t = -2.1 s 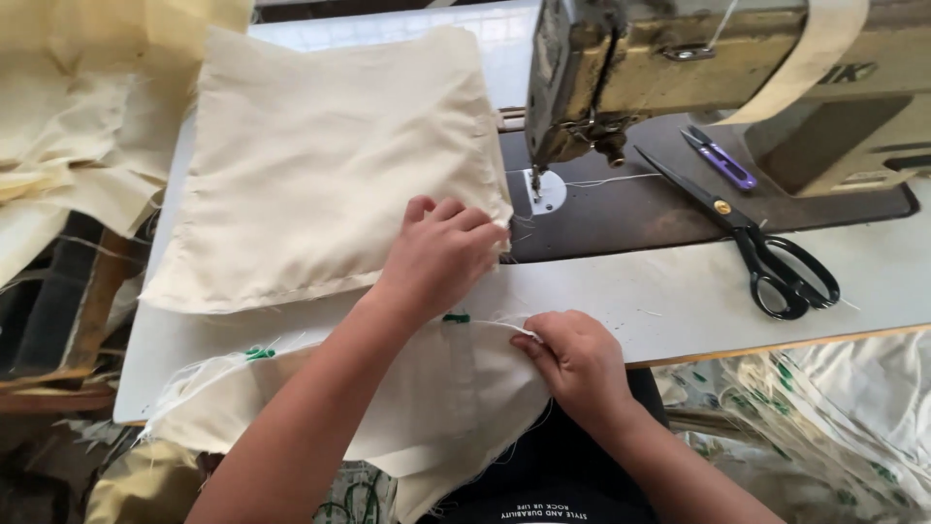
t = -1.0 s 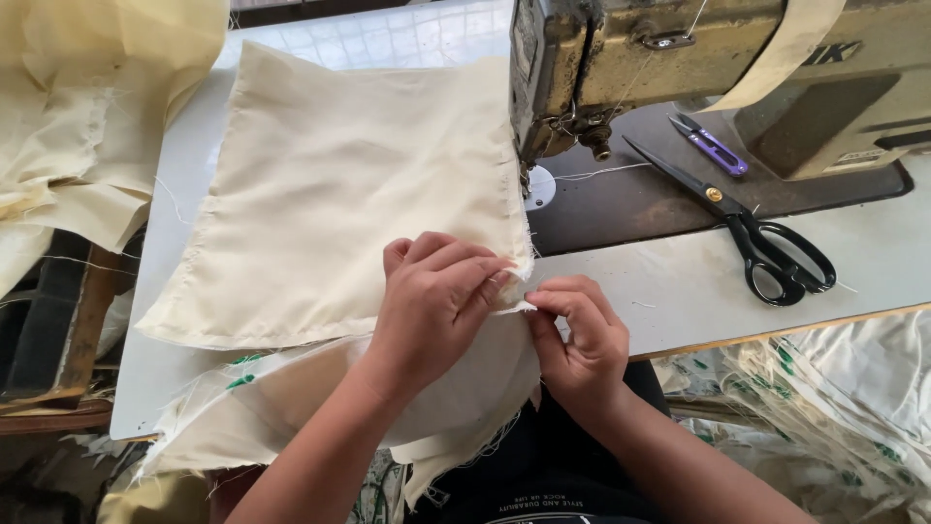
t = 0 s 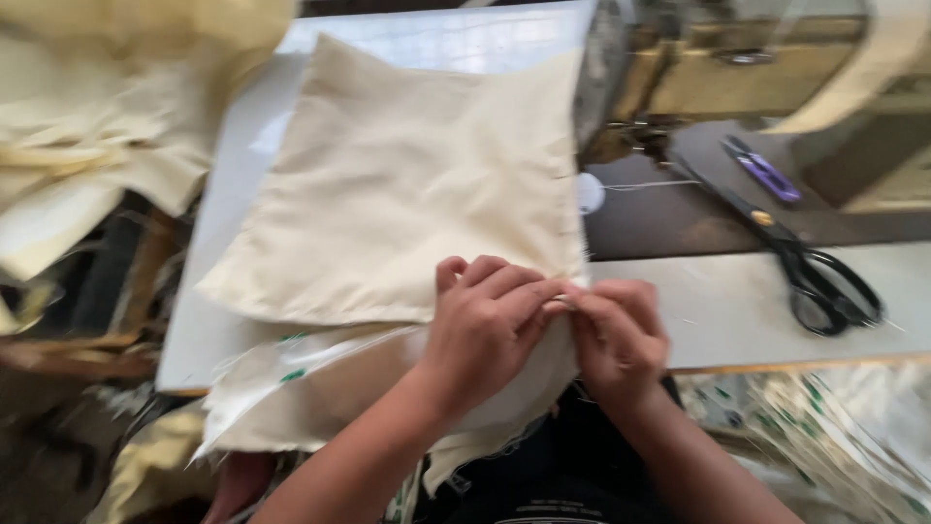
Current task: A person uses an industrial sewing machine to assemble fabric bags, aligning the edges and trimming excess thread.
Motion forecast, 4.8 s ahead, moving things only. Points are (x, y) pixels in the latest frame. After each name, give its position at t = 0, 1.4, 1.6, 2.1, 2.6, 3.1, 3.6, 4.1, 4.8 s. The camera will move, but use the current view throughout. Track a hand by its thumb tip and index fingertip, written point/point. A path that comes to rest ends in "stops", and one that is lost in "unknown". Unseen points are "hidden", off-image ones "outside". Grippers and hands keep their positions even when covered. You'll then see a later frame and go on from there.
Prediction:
white fabric bag with green handles: (386, 396) (438, 366) (423, 353) (385, 436) (405, 424) (324, 426) (199, 483) outside outside
cream fabric lining: (415, 189) (417, 181) (366, 206) (285, 294) (273, 315) (235, 303) outside (224, 506) (325, 449)
left hand: (562, 304)/(563, 284) (230, 319)/(243, 321) (148, 325)/(174, 326) outside outside outside unknown
right hand: (574, 294)/(576, 294) (604, 278)/(602, 291) (625, 244)/(630, 256) (673, 195)/(689, 221) (666, 134)/(666, 133) (508, 194)/(500, 195) (354, 457)/(341, 462) (338, 467)/(329, 476) (415, 440)/(411, 449)

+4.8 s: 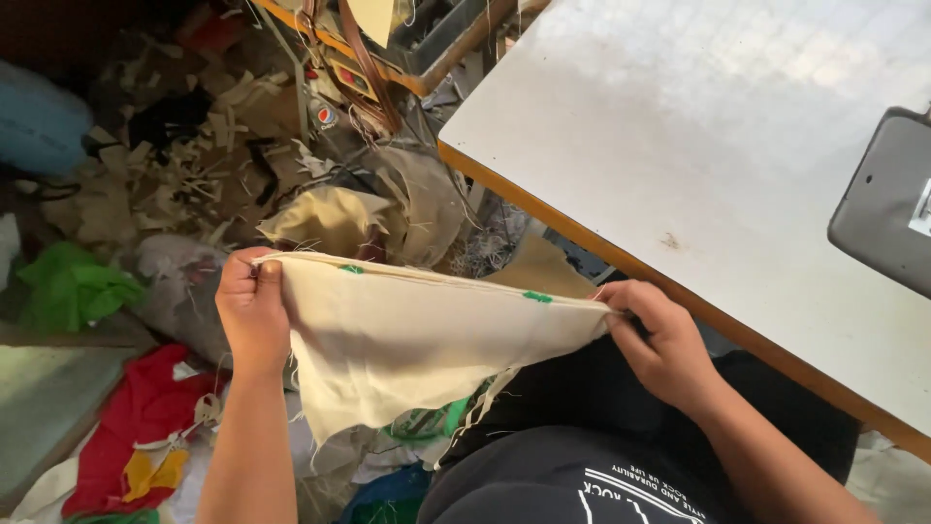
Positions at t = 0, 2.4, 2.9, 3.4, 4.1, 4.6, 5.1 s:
white fabric bag with green handles: (415, 342) (540, 341) (597, 454) (538, 327) (590, 306) (449, 325) (474, 298)
cream fabric lining: (531, 269) (472, 177) (462, 272) (523, 229) (521, 289) (520, 324) (546, 252)
right hand: (607, 316)/(599, 319) (746, 411)/(747, 390) (708, 428)/(664, 400) (840, 385)/(828, 397) (834, 304)/(839, 294) (500, 472)/(506, 489) (677, 350)/(670, 355)

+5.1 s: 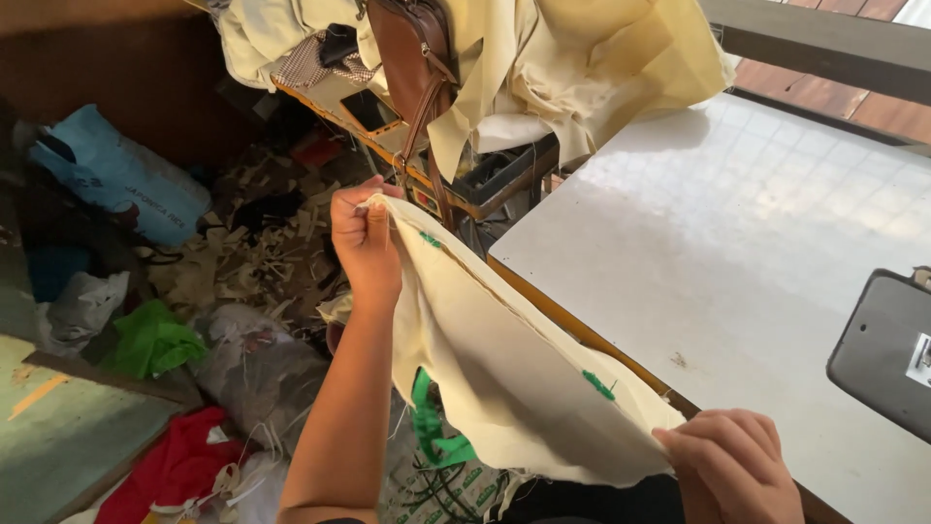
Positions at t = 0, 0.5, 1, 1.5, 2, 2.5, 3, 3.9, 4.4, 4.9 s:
white fabric bag with green handles: (502, 371) (593, 312) (647, 330) (666, 351) (648, 354) (661, 354) (659, 341) (662, 349) (675, 379) (728, 411)
left hand: (376, 201)/(381, 202) (584, 121)/(594, 107) (864, 300)/(858, 300) (876, 290)/(878, 293) (888, 308)/(884, 309) (908, 332)/outside (888, 326)/(882, 320) (920, 324)/(929, 329) (767, 208)/(761, 212) (615, 202)/(627, 173)
right hand: (668, 440)/(662, 444) (692, 460)/(699, 472) outside outside outside outside outside outside outside outside

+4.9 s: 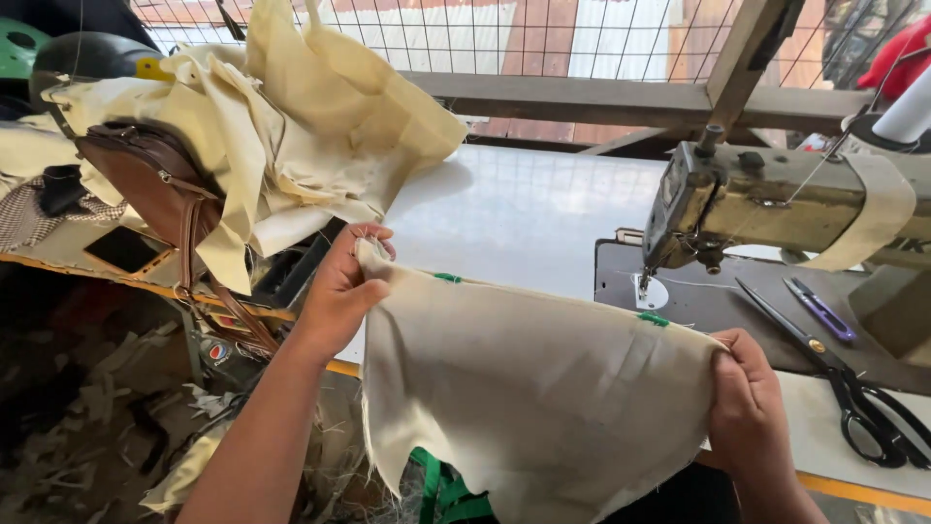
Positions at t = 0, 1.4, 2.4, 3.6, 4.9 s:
white fabric bag with green handles: (531, 393) (484, 360) (510, 350) (523, 341) (494, 351)
left hand: (380, 264)/(383, 237) (622, 268)/(615, 263) (639, 262)/(627, 263) (612, 267)/(624, 254) (655, 340)/(634, 280)
right hand: (724, 356)/(703, 371) (613, 509)/(592, 501) (631, 503)/(612, 504) (633, 503)/(621, 503) (805, 459)/(790, 441)

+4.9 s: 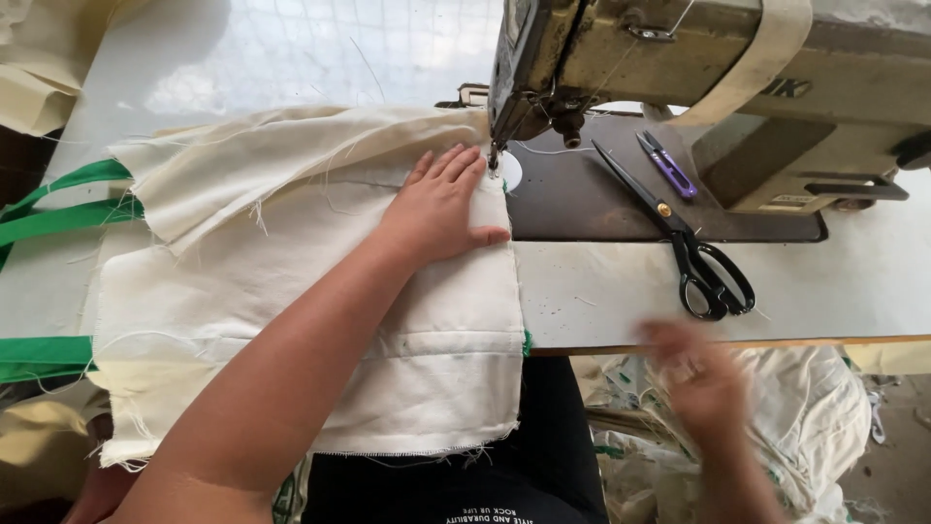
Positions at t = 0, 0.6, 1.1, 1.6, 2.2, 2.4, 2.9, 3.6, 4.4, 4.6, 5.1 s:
white fabric bag with green handles: (313, 284) (317, 276) (311, 275) (317, 272) (355, 278) (361, 275) (361, 276) (403, 274) (388, 267) (396, 267) (385, 273)
left hand: (509, 234)/(482, 157) (510, 242)/(482, 156) (509, 235)/(482, 152) (496, 258)/(496, 194) (484, 396)/(509, 350) (502, 414)/(528, 370) (466, 408)/(475, 357) (480, 408)/(491, 357) (518, 413)/(542, 374) (521, 416)/(543, 375) (496, 409)/(535, 377)
right hand: (652, 342)/(640, 326) (792, 233)/(854, 187) (826, 230)/(794, 202) (849, 278)/(874, 269) (540, 376)/(509, 380) (511, 385)/(493, 386) (504, 400)/(494, 398) (538, 417)/(538, 375) (511, 435)/(494, 430) (528, 397)/(508, 378) (543, 430)/(507, 416)

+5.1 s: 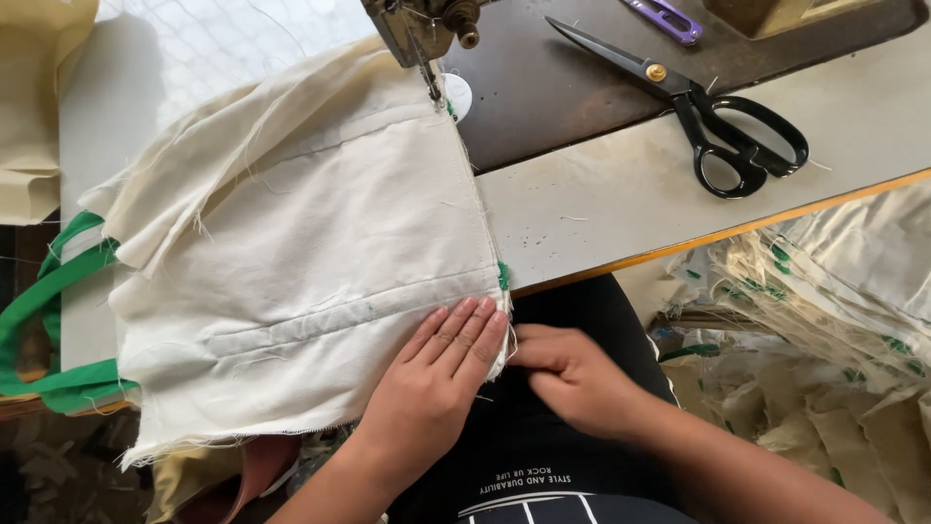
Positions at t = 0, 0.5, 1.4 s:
white fabric bag with green handles: (305, 255) (296, 249) (277, 203)
left hand: (464, 359)/(500, 317) (460, 357)/(501, 323) (455, 287)/(481, 260)
right hand: (528, 367)/(482, 363) (486, 298)/(446, 264) (477, 275)/(440, 214)

